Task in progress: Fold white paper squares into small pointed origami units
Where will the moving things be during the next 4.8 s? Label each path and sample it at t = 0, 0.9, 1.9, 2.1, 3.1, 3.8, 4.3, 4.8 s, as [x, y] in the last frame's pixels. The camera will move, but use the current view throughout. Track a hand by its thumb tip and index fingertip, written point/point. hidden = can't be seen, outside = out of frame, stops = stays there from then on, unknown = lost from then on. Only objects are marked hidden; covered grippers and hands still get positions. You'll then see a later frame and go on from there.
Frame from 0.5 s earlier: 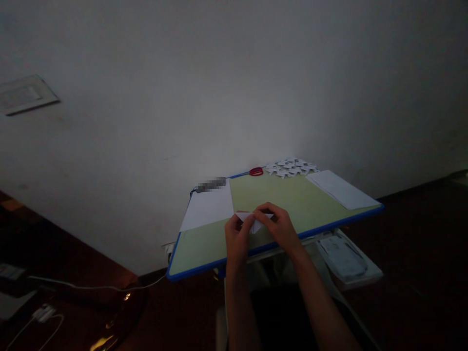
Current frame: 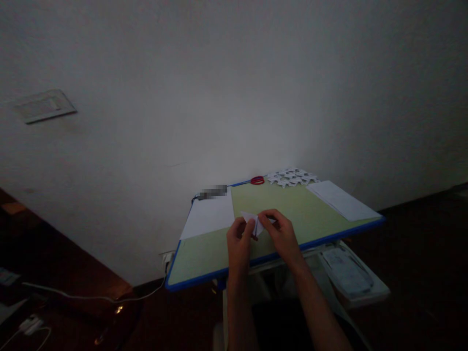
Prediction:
folded white origami paper: [257, 223] [253, 222] [253, 215] [252, 215] [252, 224] [250, 223] [252, 216] [253, 216]
right hand: [260, 216]/[259, 219] [253, 219]/[255, 222] [255, 216]/[257, 220] [254, 217]/[256, 221] [252, 219]/[253, 227] [251, 220]/[253, 225] [253, 218]/[252, 223] [254, 216]/[254, 223]

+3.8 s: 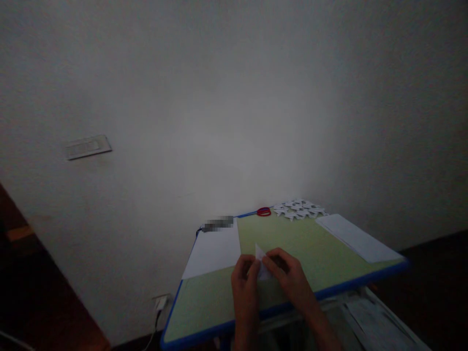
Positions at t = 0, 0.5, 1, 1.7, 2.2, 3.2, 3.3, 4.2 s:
folded white origami paper: [261, 261] [263, 253] [264, 253] [269, 255] [263, 261] [259, 260] [259, 260] [261, 254]
left hand: [259, 261]/[259, 266] [264, 259]/[261, 259] [263, 259]/[262, 260] [270, 262]/[266, 267] [260, 257]/[257, 256] [256, 256]/[255, 255] [256, 256]/[256, 256] [267, 260]/[261, 248]
right hand: [263, 258]/[265, 264] [265, 256]/[264, 261] [266, 254]/[265, 262] [268, 258]/[274, 266] [265, 260]/[268, 266] [265, 263]/[264, 246] [265, 264]/[263, 250] [269, 258]/[267, 243]

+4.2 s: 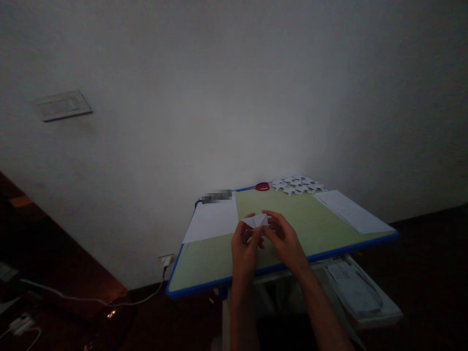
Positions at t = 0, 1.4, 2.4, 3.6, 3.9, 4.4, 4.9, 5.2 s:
left hand: [262, 227]/[256, 218] [266, 230]/[263, 227] [262, 228]/[249, 212] [255, 225]/[245, 215] [256, 226]/[247, 216] [259, 223]/[259, 215] [256, 224]/[260, 224] [259, 226]/[260, 226]
right hand: [264, 226]/[263, 213] [268, 225]/[268, 216] [268, 226]/[267, 225] [265, 227]/[268, 209] [263, 226]/[264, 213] [266, 232]/[267, 208] [270, 225]/[269, 218] [271, 221]/[274, 207]

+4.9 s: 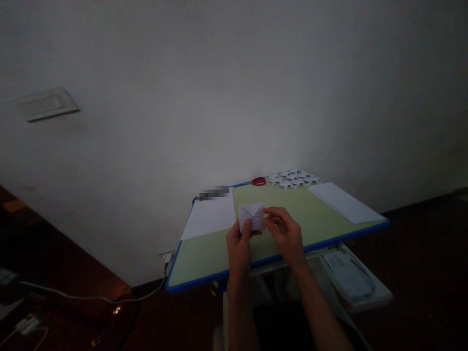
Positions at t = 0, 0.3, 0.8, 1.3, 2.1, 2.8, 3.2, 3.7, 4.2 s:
right hand: [265, 220]/[264, 213] [266, 216]/[269, 202] [262, 219]/[261, 211] [261, 219]/[258, 210] [261, 220]/[263, 216] [262, 223]/[262, 223] [258, 221]/[260, 224] [263, 218]/[259, 217] [264, 219]/[259, 219]

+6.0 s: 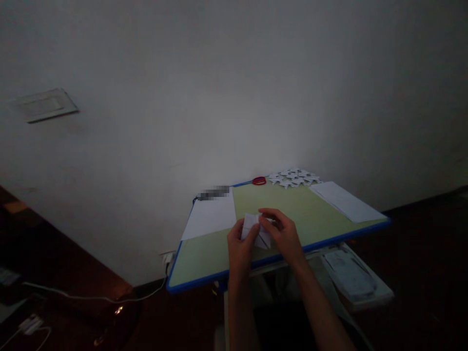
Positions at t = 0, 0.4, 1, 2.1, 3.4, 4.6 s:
right hand: [261, 218]/[259, 212] [261, 221]/[259, 219] [259, 222]/[259, 220] [261, 221]/[259, 220] stops

